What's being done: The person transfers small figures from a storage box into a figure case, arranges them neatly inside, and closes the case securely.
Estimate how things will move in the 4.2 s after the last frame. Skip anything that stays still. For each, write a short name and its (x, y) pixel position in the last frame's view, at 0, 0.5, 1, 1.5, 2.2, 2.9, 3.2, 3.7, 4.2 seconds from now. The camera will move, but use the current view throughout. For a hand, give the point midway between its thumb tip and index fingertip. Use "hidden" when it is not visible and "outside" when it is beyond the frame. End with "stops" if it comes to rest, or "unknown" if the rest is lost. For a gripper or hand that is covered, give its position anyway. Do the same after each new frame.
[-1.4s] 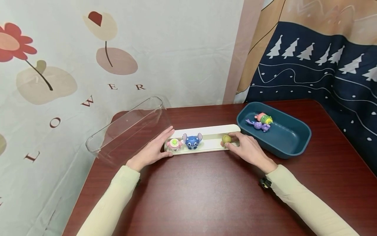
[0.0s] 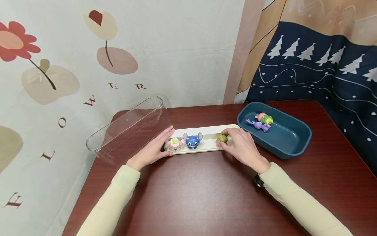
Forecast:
olive-green and pink figure: (221, 140) (212, 141) stops
right hand: (215, 139) (207, 140) (205, 141) (204, 144) (202, 144) (202, 143) (203, 142) (223, 130) (253, 114)

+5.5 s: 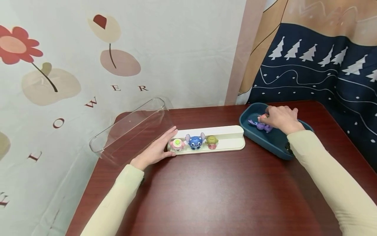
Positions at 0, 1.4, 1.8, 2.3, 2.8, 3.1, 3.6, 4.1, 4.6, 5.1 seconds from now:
pink pig figure in green outfit: (265, 118) (267, 112) (262, 112) (256, 116) (248, 123) (244, 127) (240, 133) (232, 139) stops
right hand: (259, 117) (262, 109) (258, 110) (252, 114) (246, 121) (242, 124) (234, 130) (228, 138) stops

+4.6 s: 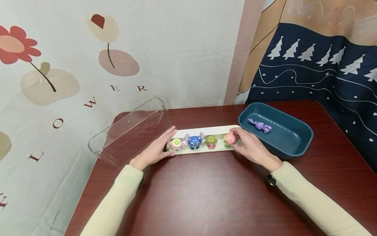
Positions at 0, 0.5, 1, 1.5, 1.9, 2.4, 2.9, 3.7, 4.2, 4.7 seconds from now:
right hand: (225, 139) (226, 138) (224, 137) (224, 136) (225, 137) (224, 138) (220, 139) (218, 140) stops

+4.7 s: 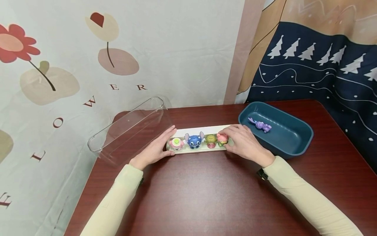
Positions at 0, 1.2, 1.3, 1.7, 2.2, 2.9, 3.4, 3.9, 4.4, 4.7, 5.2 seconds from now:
purple rabbit figure: (260, 125) (260, 125) (260, 125) (260, 125) (260, 125) (260, 125) (260, 125) (260, 126) (260, 126) (262, 126) (265, 118)
right hand: (217, 141) (239, 130) (242, 128) (250, 127) (266, 119) (263, 112) (253, 116) (252, 120) (252, 125) (253, 127) (257, 118)

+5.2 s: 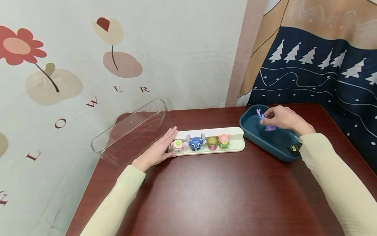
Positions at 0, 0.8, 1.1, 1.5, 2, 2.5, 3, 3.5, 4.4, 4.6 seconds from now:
purple rabbit figure: (265, 121) (263, 119) (256, 123) (246, 135) (240, 143) (244, 141) (241, 139) stops
right hand: (258, 120) (257, 117) (251, 120) (241, 133) (235, 142) (240, 139) (236, 138) stops

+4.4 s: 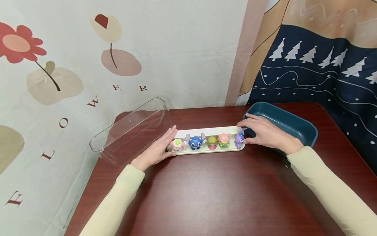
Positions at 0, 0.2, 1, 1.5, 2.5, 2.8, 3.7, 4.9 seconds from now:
left hand: (171, 143) (171, 143) (171, 143) (171, 143) (161, 142) (150, 137) (94, 143) (99, 142)
right hand: (236, 135) (236, 136) (233, 135) (232, 134) (241, 126) (240, 128) unknown

